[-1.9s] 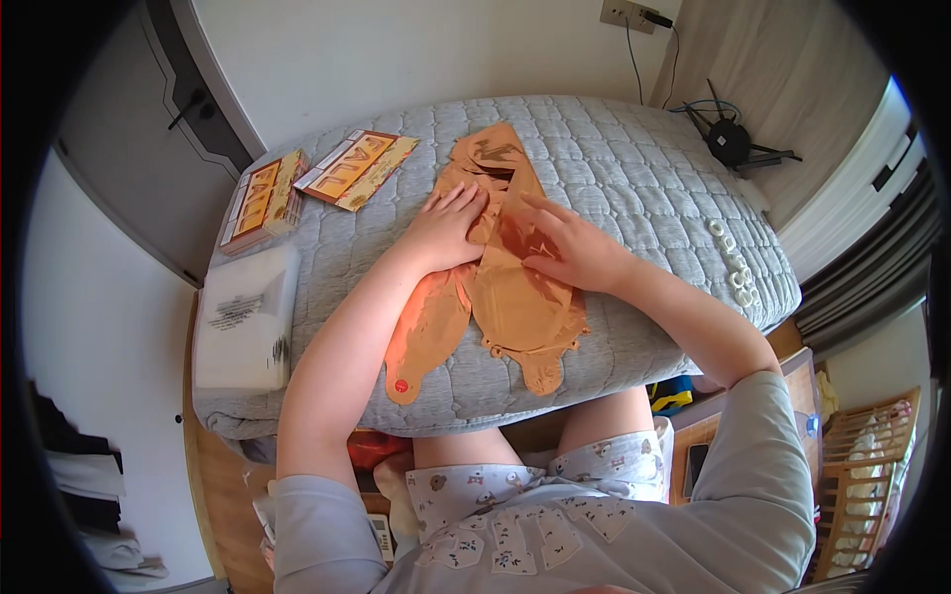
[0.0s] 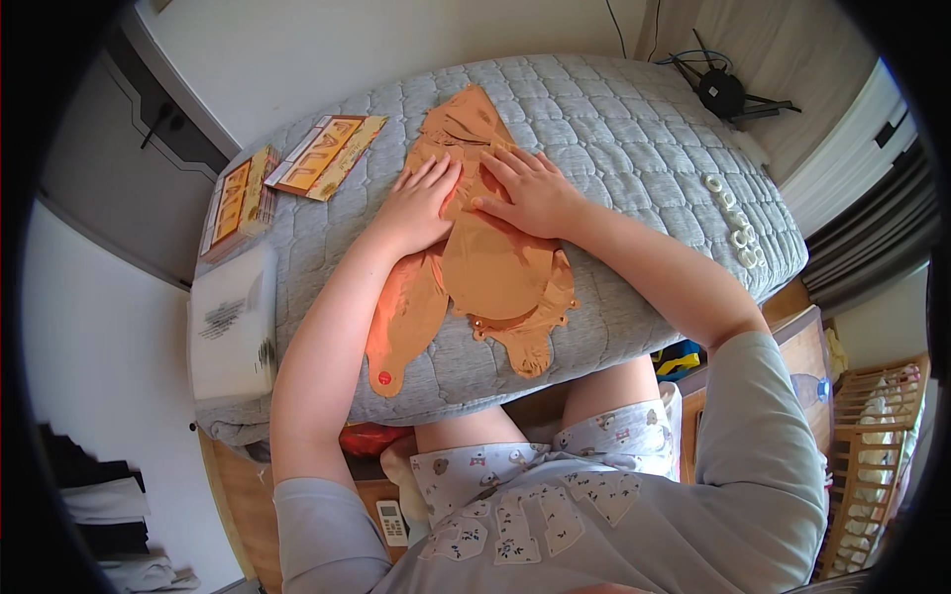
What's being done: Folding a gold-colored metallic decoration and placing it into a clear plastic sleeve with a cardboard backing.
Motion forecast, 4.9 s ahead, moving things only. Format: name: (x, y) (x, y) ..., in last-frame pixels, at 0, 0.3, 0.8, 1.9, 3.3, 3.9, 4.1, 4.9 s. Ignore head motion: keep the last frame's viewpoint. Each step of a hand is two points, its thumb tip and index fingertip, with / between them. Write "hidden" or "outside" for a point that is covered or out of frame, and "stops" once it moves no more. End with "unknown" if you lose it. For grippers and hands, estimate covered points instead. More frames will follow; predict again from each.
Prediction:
gold metallic foil balloon: (468, 238) (457, 238) (457, 228) (444, 242) (468, 241) (442, 221) (448, 221) (459, 234)
left hand: (452, 217)/(454, 161) (418, 167)/(415, 137) (492, 132)/(497, 119) (497, 140)/(485, 107) (524, 159)/(534, 159) (540, 269)/(548, 255) (513, 291)/(539, 270) (428, 283)/(459, 269)
right hand: (478, 205)/(487, 153) (476, 204)/(480, 155) (494, 214)/(475, 161) unknown

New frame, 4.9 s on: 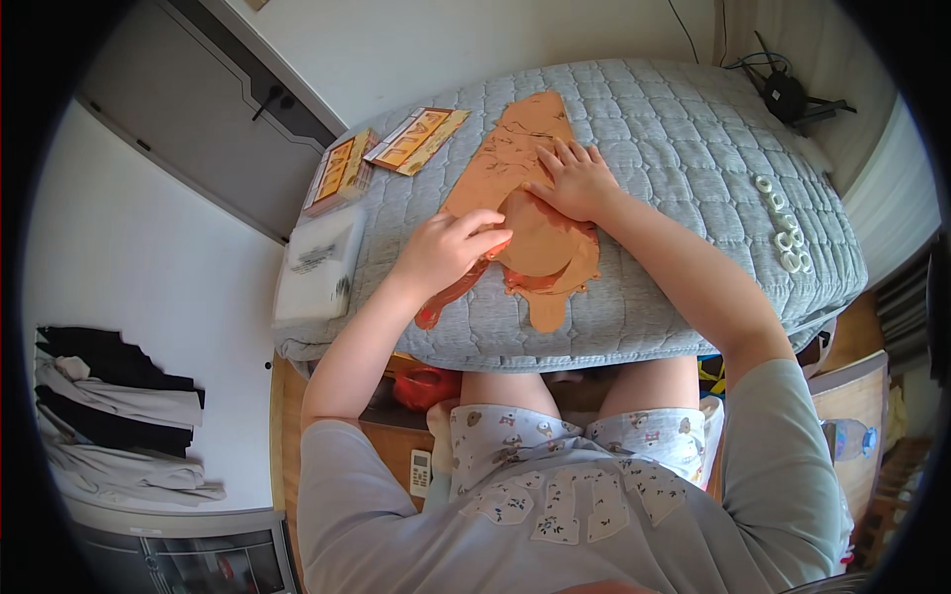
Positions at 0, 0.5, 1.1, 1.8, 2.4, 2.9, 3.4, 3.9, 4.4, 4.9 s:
gold metallic foil balloon: (513, 208) (514, 199) (529, 216) (528, 215) (515, 216) (516, 218) (530, 210) (545, 206) (557, 212) (557, 214)
left hand: (483, 246)/(509, 237) (534, 241)/(561, 231) (542, 257)/(542, 203) (539, 261)/(532, 190) (519, 307)/(522, 264) (436, 279)/(421, 262) (468, 220)/(456, 196) (575, 233)/(580, 184) (533, 210)/(528, 158) (540, 221)/(532, 163)

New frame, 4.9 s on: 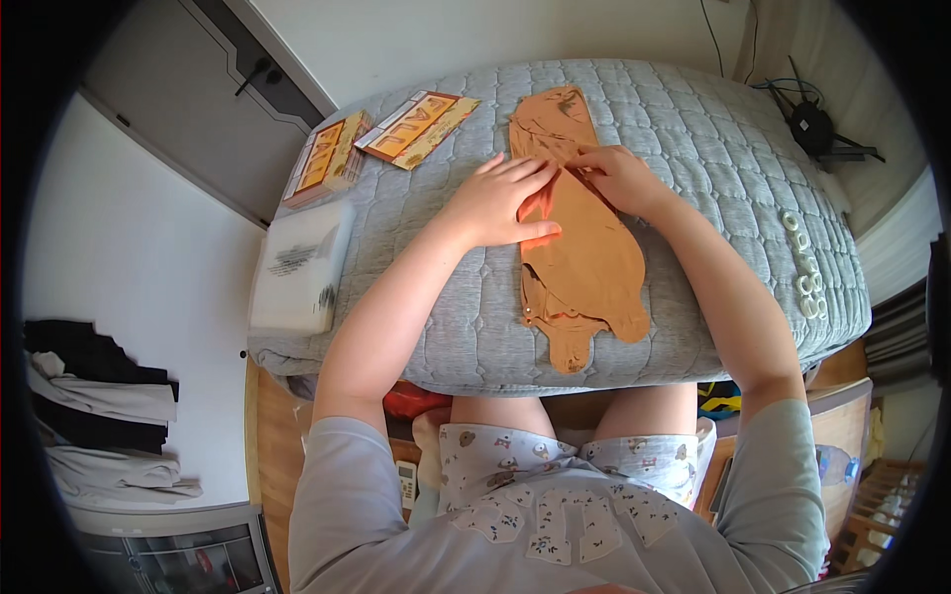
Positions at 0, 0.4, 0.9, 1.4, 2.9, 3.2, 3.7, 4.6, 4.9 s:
left hand: (556, 233)/(550, 165) (565, 231)/(558, 163) (561, 229)/(564, 166) (550, 194)/(555, 155) (532, 166)/(533, 129) (549, 214)/(569, 180) (571, 238)/(576, 177) (574, 256)/(579, 167) unknown
right hand: (585, 174)/(571, 165) (588, 173)/(575, 162) (562, 216)/(544, 204) (551, 288)/(529, 262) (543, 291)/(521, 264) (542, 288)/(519, 257) (631, 220)/(623, 202) (604, 291)/(580, 258) (600, 293)/(580, 265)

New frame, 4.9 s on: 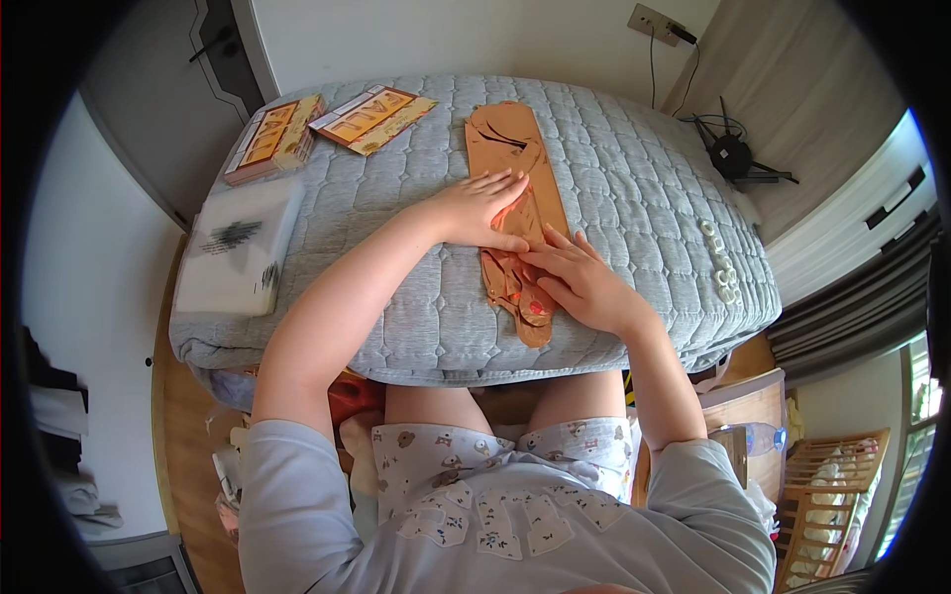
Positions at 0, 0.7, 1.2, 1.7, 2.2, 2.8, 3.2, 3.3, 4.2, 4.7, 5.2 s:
gold metallic foil balloon: (523, 220) (522, 220) (519, 221) (521, 221) (525, 245) (528, 291) (530, 297) (531, 297) (532, 290) (529, 230) (524, 226)
right hand: (546, 280)/(525, 256) (553, 258)/(545, 229) (556, 286)/(530, 189) (574, 237)/(555, 212) (585, 279)/(559, 259) (569, 330)/(544, 305) (575, 340)/(550, 313) (575, 341)/(554, 309) (567, 337)/(554, 314) (548, 266)/(545, 274) (542, 261)/(544, 267)

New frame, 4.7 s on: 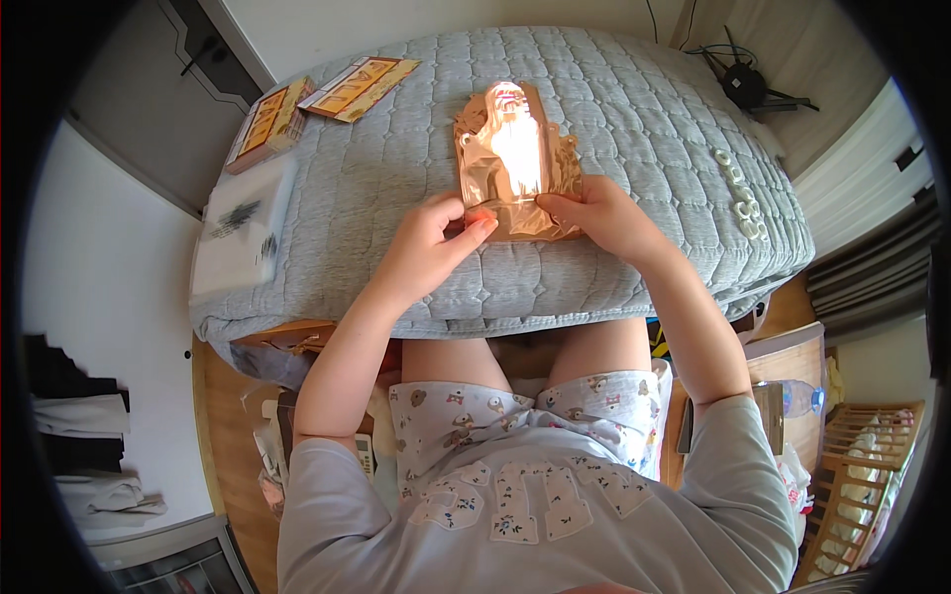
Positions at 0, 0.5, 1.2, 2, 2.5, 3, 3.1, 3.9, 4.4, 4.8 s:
gold metallic foil balloon: (514, 166) (513, 164) (511, 167) (511, 165) (515, 165) (516, 163) (515, 163) (517, 167) (525, 182) (529, 188)
left hand: (493, 223)/(483, 215) (490, 236)/(464, 176) (479, 235)/(450, 171) (526, 295)/(521, 237) (531, 299)/(529, 241) (532, 299)/(531, 240) (533, 297)/(532, 238) (482, 281)/(480, 254) (481, 286)/(476, 268) (473, 285)/(489, 274)
right hand: (540, 202)/(542, 213) (536, 199)/(543, 206) (536, 201)/(545, 206) (572, 218)/(575, 185) (589, 233)/(584, 206) (565, 289)/(556, 244) (560, 291)/(555, 244) (573, 275)/(560, 247) (582, 285)/(568, 264) (595, 286)/(585, 270)

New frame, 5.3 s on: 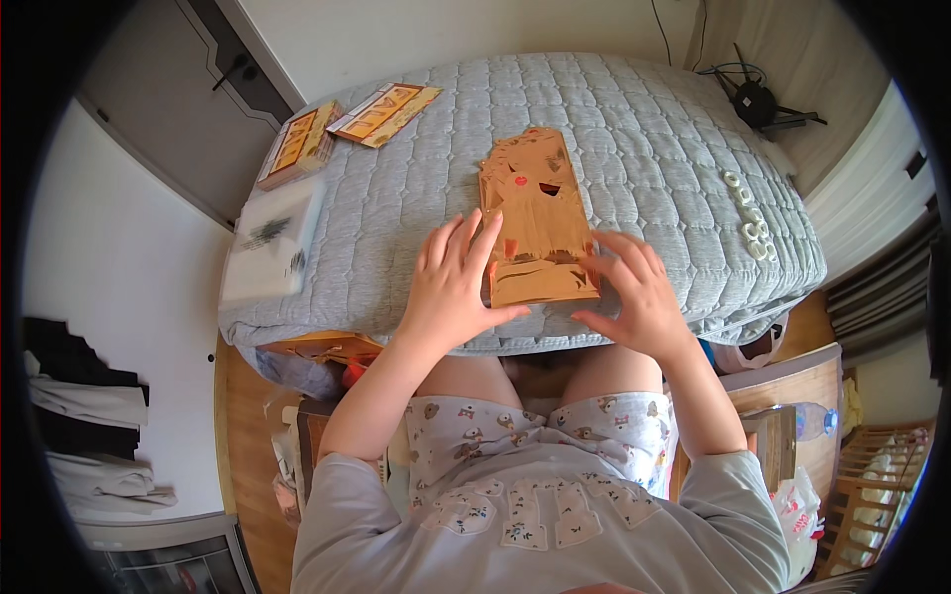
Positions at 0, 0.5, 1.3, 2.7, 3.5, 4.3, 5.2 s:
gold metallic foil balloon: (536, 215) (534, 235) (537, 249) (538, 229) (530, 194) (529, 201) (537, 201)
left hand: (521, 308)/(497, 216) (502, 314)/(510, 237) (497, 301)/(511, 247) (506, 263)/(519, 245) (494, 232)/(480, 205) (516, 214)/(504, 162) (546, 245)/(542, 181)
right hand: (585, 312)/(589, 260) (575, 332)/(574, 241) (580, 287)/(561, 237) (585, 264)/(567, 240) (565, 210)/(575, 207) (557, 205)/(575, 189) (583, 230)/(591, 206)

